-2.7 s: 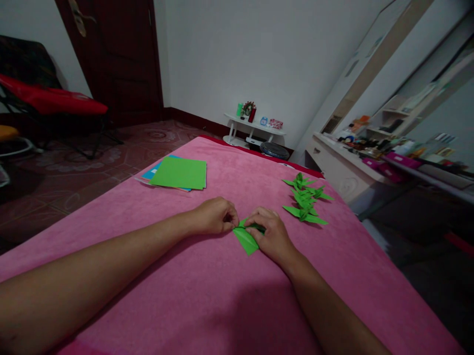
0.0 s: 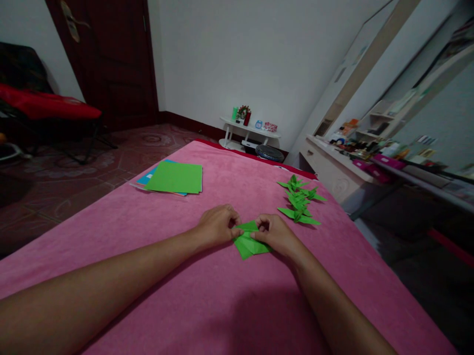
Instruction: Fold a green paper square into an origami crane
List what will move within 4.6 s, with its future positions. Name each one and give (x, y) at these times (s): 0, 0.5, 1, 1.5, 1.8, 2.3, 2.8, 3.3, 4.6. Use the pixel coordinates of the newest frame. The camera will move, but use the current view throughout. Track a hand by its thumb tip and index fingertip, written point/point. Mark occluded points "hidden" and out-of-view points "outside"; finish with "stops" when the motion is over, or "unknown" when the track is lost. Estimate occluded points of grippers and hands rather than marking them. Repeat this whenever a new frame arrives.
partly folded green origami paper: (249, 241) (245, 228) (243, 229) (248, 228) (246, 229) (240, 227) (246, 224) (243, 226) (244, 233)
left hand: (240, 231)/(239, 227) (248, 213)/(241, 217) (243, 206)/(241, 216) (251, 210)/(251, 219) (252, 219)/(252, 221) (248, 215)/(245, 217) (246, 213)/(247, 221) (247, 215)/(245, 221) (255, 217)/(246, 222)
right hand: (251, 235)/(255, 232) (245, 224)/(244, 223) (246, 221)/(243, 220) (252, 219)/(251, 225) (252, 220)/(249, 224) (248, 219)/(245, 226) (252, 217)/(249, 222) (252, 218)/(246, 220) (247, 224)/(246, 230)

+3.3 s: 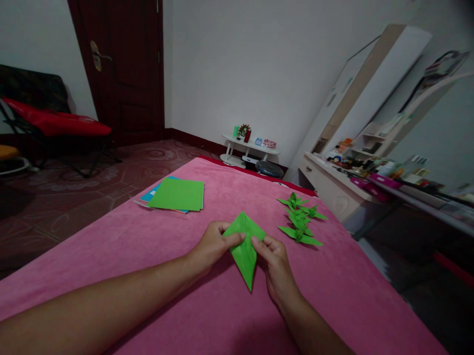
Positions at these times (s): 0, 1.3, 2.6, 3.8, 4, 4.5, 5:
partly folded green origami paper: (244, 247) (245, 255) (244, 258) (246, 268) (247, 270) (245, 286) (241, 241)
left hand: (248, 235)/(246, 241) (256, 238)/(247, 243) (246, 225)/(244, 241) (253, 246)/(250, 248) (253, 247)/(249, 250) (255, 267)/(248, 269) (243, 226)/(241, 226)
right hand: (253, 239)/(247, 241) (248, 245)/(247, 251) (248, 247)/(246, 252) (251, 242)/(252, 244) (250, 241)/(251, 246) (251, 248)/(256, 255) (260, 230)/(256, 227)

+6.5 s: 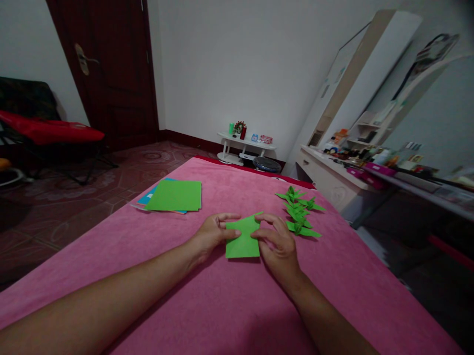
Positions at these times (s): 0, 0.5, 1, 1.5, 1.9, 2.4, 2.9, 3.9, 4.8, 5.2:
partly folded green origami paper: (243, 239) (236, 244) (251, 215) (250, 223) (252, 231) (250, 235) (245, 234) (247, 242) (249, 236) (247, 234)
left hand: (244, 234)/(241, 217) (241, 240)/(246, 219) (250, 228)/(252, 230) (250, 232)/(245, 243) (254, 239)/(255, 241) (255, 240)/(255, 238) (242, 231)/(250, 236) (241, 240)/(242, 244) (250, 248)/(255, 233) (248, 242)/(253, 235)
right hand: (264, 236)/(252, 237) (249, 237)/(251, 223) (259, 228)/(262, 226) (261, 224)/(268, 212) (270, 223)/(267, 219) (260, 231)/(257, 230) (257, 238)/(245, 235) (254, 239)/(244, 238) (250, 242)/(247, 235) (249, 238)/(248, 238)

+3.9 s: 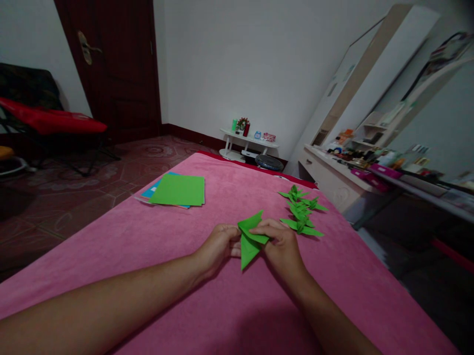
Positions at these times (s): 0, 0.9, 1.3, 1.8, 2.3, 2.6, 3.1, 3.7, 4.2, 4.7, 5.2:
left hand: (245, 236)/(246, 240) (254, 244)/(259, 230) (252, 239)/(257, 232) (251, 235)/(257, 235) (248, 234)/(253, 233) (240, 227)/(248, 229) (243, 221)/(252, 230) (246, 225)/(253, 238) (247, 227)/(255, 234) (244, 223)/(252, 231) (244, 221)/(250, 229)
right hand: (257, 236)/(248, 234) (254, 239)/(251, 231) (253, 235)/(251, 235) (251, 237)/(248, 237) (259, 242)/(246, 239) (260, 243)/(245, 237) (260, 245)/(245, 235) (256, 248)/(242, 238) stops

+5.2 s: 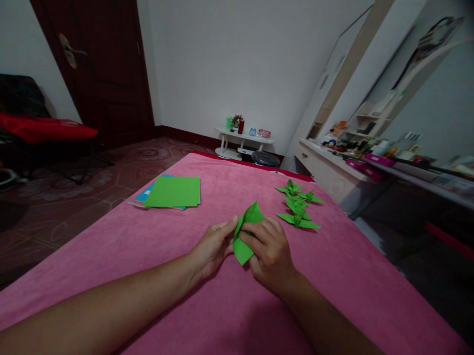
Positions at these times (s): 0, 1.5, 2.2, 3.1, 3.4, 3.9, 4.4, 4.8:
partly folded green origami paper: (247, 233) (244, 234) (248, 240) (254, 246) (252, 247) (256, 254) (241, 233) (248, 231)
left hand: (238, 218)/(246, 226) (241, 221)/(245, 224) (247, 224)/(250, 234) (252, 232)/(254, 238) (251, 232)/(251, 240) (253, 238)/(252, 247) (239, 216)/(240, 217) (248, 224)/(253, 224)
right hand: (253, 248)/(237, 237) (251, 249)/(235, 238) (255, 225)/(252, 218) (258, 226)/(260, 232) (250, 231)/(258, 232) (257, 223)/(261, 236) (243, 231)/(244, 240) (252, 225)/(255, 234)

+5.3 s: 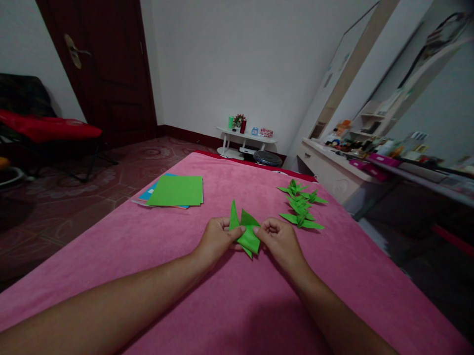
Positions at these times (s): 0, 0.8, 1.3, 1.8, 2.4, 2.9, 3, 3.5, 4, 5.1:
partly folded green origami paper: (245, 232) (240, 233) (240, 234) (239, 231) (236, 225) (237, 226) (235, 225) (234, 225) (233, 228) (236, 235)
left hand: (252, 227)/(250, 227) (252, 228)/(246, 232) (252, 230)/(246, 234) (246, 223)/(242, 226) (244, 220)/(239, 221) (245, 220)/(240, 220) (246, 220)/(240, 223) (242, 219)/(239, 225) (238, 213)/(238, 225) (242, 215)/(240, 231)
right hand: (254, 228)/(262, 236) (250, 228)/(253, 231) (247, 231)/(252, 235) (245, 232)/(253, 234) (246, 227)/(249, 226) (248, 228)/(248, 223) (248, 229)/(246, 228) (247, 232)/(239, 224) (246, 234)/(238, 219) (248, 228)/(242, 227)

